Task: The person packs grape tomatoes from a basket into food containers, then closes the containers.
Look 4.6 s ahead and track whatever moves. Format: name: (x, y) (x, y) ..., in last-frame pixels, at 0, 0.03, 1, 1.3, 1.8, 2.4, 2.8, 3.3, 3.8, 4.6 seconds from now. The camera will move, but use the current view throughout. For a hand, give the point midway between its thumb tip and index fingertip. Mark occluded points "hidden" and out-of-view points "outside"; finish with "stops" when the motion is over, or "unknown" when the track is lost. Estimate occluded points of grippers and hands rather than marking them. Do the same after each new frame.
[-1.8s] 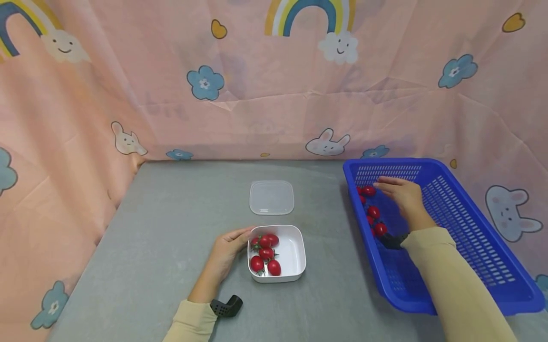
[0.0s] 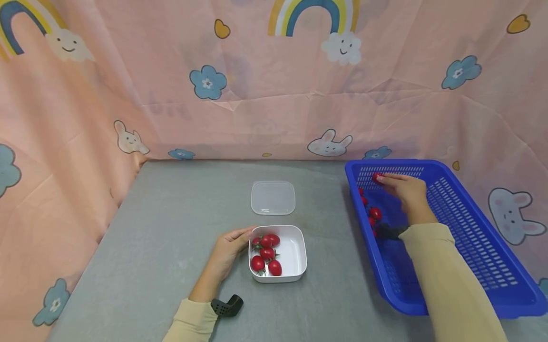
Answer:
red grape tomato: (377, 177) (378, 176) (345, 171) (325, 182) (300, 200) (276, 223) (267, 236) (262, 243) (260, 250) (259, 252)
right hand: (383, 174) (384, 173) (356, 168) (335, 179) (311, 197) (287, 220) (276, 233) (271, 240) (268, 247) (296, 208)

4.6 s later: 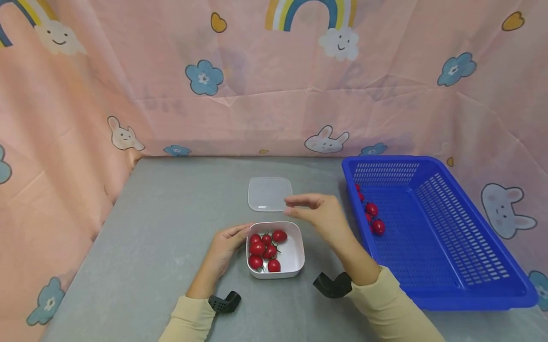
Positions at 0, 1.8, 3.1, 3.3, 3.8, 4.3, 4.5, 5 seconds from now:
red grape tomato: (371, 209) (371, 209) (372, 209) (375, 200) (373, 185) (354, 181) (344, 183) (318, 192)
right hand: (293, 205) (383, 190) (376, 203) (379, 196) (379, 180) (361, 175) (352, 177) (325, 187)

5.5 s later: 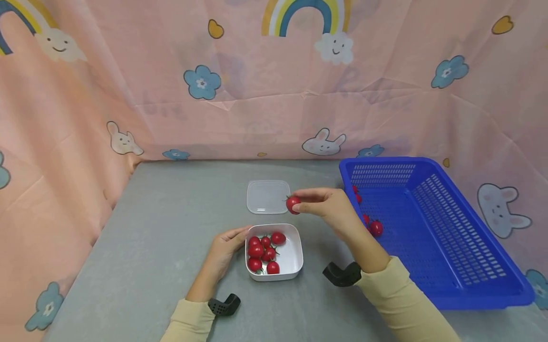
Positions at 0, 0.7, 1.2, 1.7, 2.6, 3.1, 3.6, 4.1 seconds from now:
red grape tomato: (294, 204) (275, 225) (269, 237) (268, 240) stops
right hand: (302, 199) (282, 222) (276, 233) (274, 236) (281, 224) (291, 213) (313, 197) (348, 179)

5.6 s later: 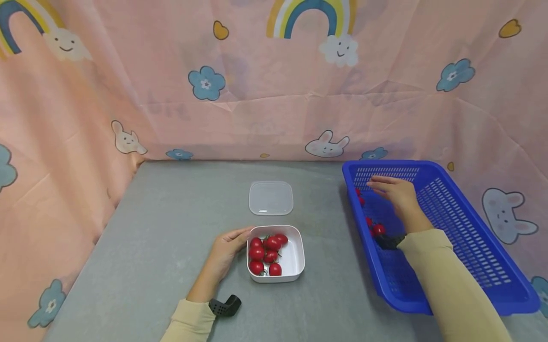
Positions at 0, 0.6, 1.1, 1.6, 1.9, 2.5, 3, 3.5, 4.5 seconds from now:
red grape tomato: (359, 193) (359, 193) (359, 193) (358, 191) (358, 191) (359, 190) (357, 179) (364, 162) (341, 162)
right hand: (376, 179) (369, 182) (363, 187) (363, 190) (363, 191) (361, 188) (363, 178) (371, 159) (348, 160)

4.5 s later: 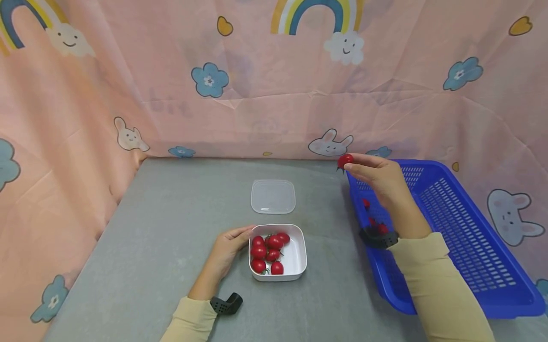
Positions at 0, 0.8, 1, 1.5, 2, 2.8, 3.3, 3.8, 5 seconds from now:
red grape tomato: (345, 161) (300, 192) (292, 200) (277, 220) (271, 230) (268, 237) (267, 237) stops
right hand: (352, 160) (309, 190) (302, 198) (285, 218) (278, 230) (275, 237) (274, 237) (274, 237) (324, 187)

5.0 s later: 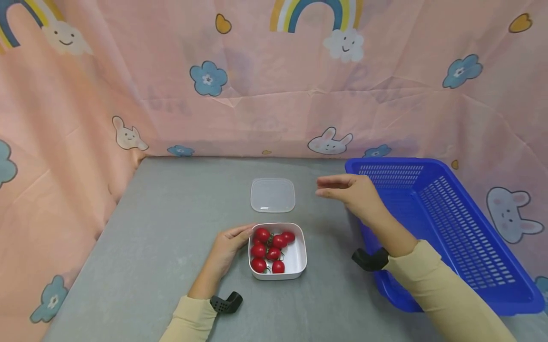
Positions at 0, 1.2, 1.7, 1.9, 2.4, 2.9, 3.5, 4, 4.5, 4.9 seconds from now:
right hand: (324, 186) (379, 172) (375, 181) (373, 183) (372, 189) (370, 196) stops

